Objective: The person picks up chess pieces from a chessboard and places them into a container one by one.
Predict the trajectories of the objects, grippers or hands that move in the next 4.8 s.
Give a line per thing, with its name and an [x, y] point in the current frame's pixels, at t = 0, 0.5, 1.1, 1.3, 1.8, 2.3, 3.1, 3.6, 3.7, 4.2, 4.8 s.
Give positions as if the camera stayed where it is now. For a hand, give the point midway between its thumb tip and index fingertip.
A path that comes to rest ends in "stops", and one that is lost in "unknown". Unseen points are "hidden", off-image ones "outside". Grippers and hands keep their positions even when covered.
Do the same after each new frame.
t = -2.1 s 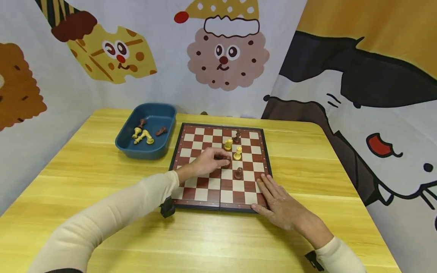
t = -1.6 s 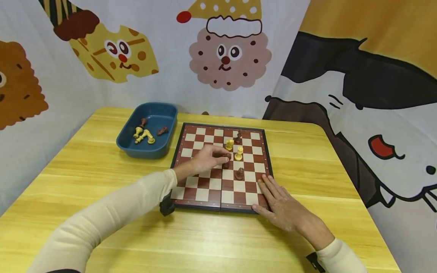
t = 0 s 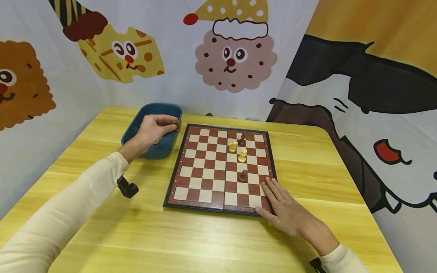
dark brown chess piece: [178, 127] [166, 127] [166, 137] stops
left hand: [178, 123] [166, 121] [163, 115] [167, 115] [178, 121] [194, 124] [218, 126] [230, 137] [233, 139] [239, 143] [240, 144]

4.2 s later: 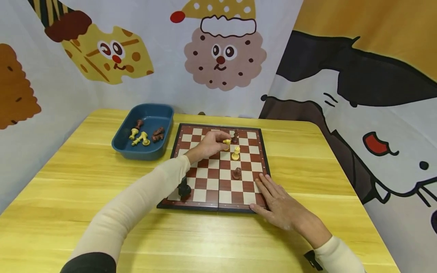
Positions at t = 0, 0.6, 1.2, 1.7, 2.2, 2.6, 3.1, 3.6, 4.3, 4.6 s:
short cream chess piece: [227, 145] [227, 144] [227, 143] [223, 137] [202, 130] [174, 122] [152, 122] [151, 148] stops
left hand: [232, 141] [232, 142] [232, 141] [228, 134] [207, 126] [178, 118] [155, 118] [161, 118] [187, 119] [199, 127]

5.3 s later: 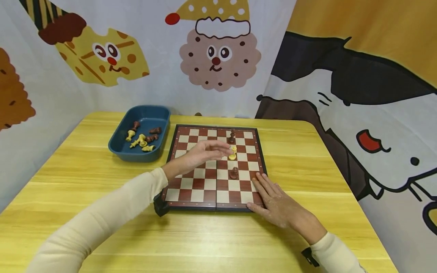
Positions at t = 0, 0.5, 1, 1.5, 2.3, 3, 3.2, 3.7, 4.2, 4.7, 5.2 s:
small dark brown chess piece: [234, 173] [234, 173] [234, 173] [236, 169] [227, 163] [210, 153] [203, 150] [188, 145] [166, 134] [146, 130] [151, 135]
left hand: [229, 151] [239, 170] [241, 173] [241, 167] [231, 162] [213, 150] [206, 147] [190, 141] [168, 130] [147, 124] [148, 121]

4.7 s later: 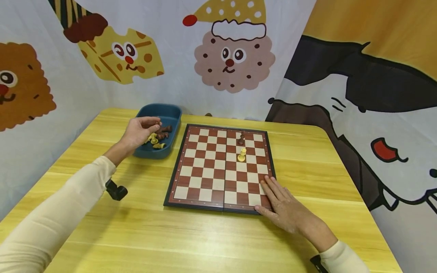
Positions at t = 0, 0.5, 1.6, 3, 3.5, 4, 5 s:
tall cream chess piece: [242, 155] [242, 155] [242, 155] [242, 154] [243, 153] [233, 145] [210, 136]
left hand: [160, 122] [161, 119] [222, 132] [247, 152] [247, 149] [236, 141] [212, 132]

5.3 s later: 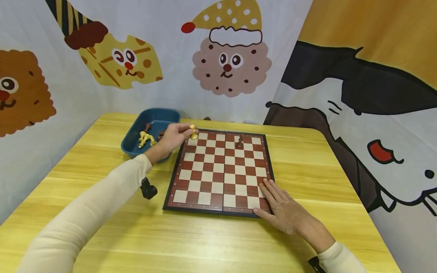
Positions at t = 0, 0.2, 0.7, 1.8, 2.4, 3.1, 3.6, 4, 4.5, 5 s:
tall cream chess piece: [193, 132] [182, 128] [162, 125] hidden [170, 131] stops
left hand: [195, 128] [184, 124] [164, 119] [175, 122] [208, 121] [225, 124] [237, 130] [245, 135] [246, 138] [245, 135]

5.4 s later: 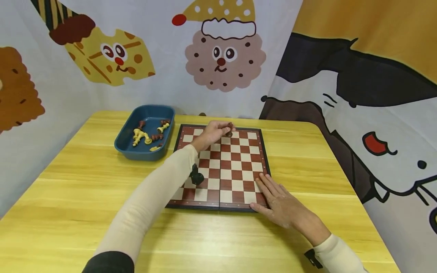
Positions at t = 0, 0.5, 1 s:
tall dark brown chess piece: [229, 130] [214, 123] [188, 117]
left hand: [233, 126] [217, 118] [190, 111]

